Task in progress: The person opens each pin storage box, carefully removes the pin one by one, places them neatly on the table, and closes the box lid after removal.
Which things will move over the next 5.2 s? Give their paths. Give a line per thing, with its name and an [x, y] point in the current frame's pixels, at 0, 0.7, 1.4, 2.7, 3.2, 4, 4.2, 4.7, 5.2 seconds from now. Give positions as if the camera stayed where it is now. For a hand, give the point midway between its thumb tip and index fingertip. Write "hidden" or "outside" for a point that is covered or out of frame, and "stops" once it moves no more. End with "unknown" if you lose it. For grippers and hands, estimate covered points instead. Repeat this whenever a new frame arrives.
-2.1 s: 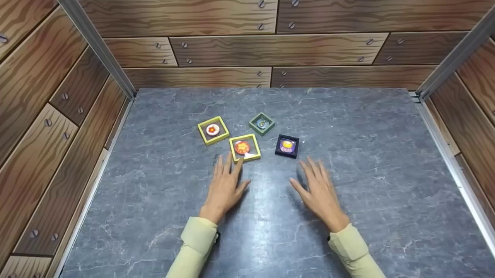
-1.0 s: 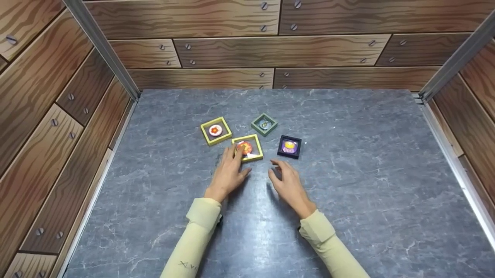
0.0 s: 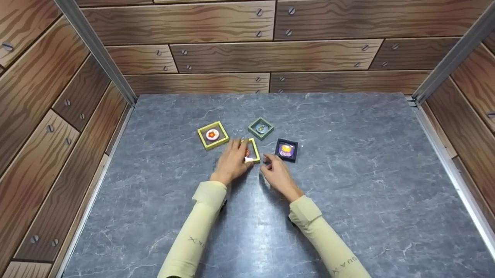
yellow square pin box: [247, 151] [248, 152] [247, 156] [250, 172] [254, 175] stops
round orange pin with yellow flower: hidden hidden [245, 158] [247, 174] [252, 178] [254, 179] [255, 180] [255, 180] [250, 180]
left hand: [258, 155] [259, 152] [260, 156] [259, 172] [263, 177] [265, 180] [266, 181] [267, 181] [260, 177]
right hand: [270, 164] [265, 163] [266, 163] [264, 168] [265, 169] [264, 173] stops

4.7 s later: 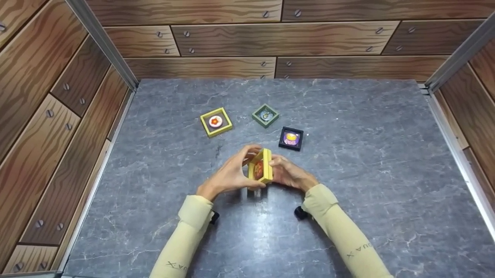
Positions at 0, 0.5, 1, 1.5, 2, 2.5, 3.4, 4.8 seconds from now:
yellow square pin box: [261, 166] [258, 166] [250, 166] [244, 161] [240, 158] [238, 159] [235, 160] [230, 159]
round orange pin with yellow flower: [259, 169] [254, 169] [245, 168] [239, 163] [234, 161] stops
left hand: [271, 170] [264, 166] [258, 167] [251, 162] [247, 157] [244, 156] [232, 156] [228, 157]
right hand: [270, 164] [268, 164] [266, 162] [262, 159] [257, 162] [255, 164] [253, 168] [243, 160]

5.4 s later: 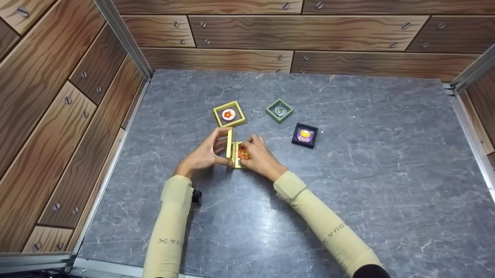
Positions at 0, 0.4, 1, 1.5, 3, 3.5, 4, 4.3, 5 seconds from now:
round orange pin with yellow flower: [244, 154] [246, 155] [257, 154] [272, 154] [297, 158] stops
right hand: [248, 157] [248, 158] [260, 159] [273, 159] [299, 162] [299, 159] [299, 159] [298, 158] [292, 148]

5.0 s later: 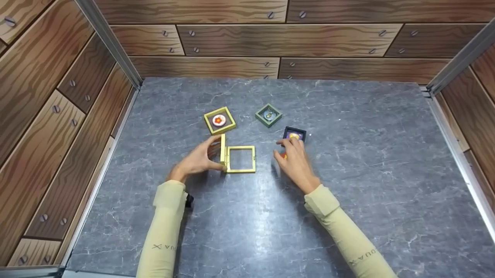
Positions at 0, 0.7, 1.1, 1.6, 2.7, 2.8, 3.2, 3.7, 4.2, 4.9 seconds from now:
left hand: [233, 156] [236, 158] [237, 157] [237, 157] [248, 160] [249, 161] stops
right hand: [282, 151] [253, 146] [244, 141] [235, 143] [255, 150] [257, 150] [259, 155] stops

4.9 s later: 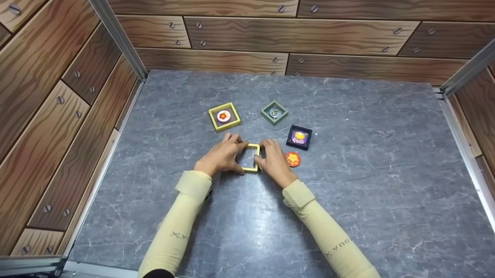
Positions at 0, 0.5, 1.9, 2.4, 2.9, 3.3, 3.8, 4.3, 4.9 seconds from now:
left hand: [254, 161] [254, 161] [265, 152] [275, 151] [287, 149] [294, 147] [305, 143] [311, 139] [312, 138]
right hand: [263, 155] [263, 154] [274, 149] [286, 149] [303, 149] [313, 150] [318, 151] [318, 150] [320, 147]

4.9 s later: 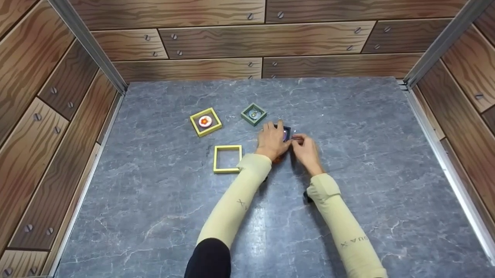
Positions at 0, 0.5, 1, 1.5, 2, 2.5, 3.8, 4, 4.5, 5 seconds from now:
black square box with purple pin: [284, 135] [285, 135] [286, 135] [287, 135] [285, 136] [282, 138] [267, 154] [268, 158] [267, 166] [265, 167]
left hand: [291, 135] [291, 134] [291, 135] [293, 136] [292, 137] [288, 139] [277, 156] [278, 160] [278, 166] [276, 167]
right hand: [299, 142] [299, 140] [299, 140] [299, 137] [297, 138] [293, 141] [282, 156] [283, 159] [281, 163] [280, 168]

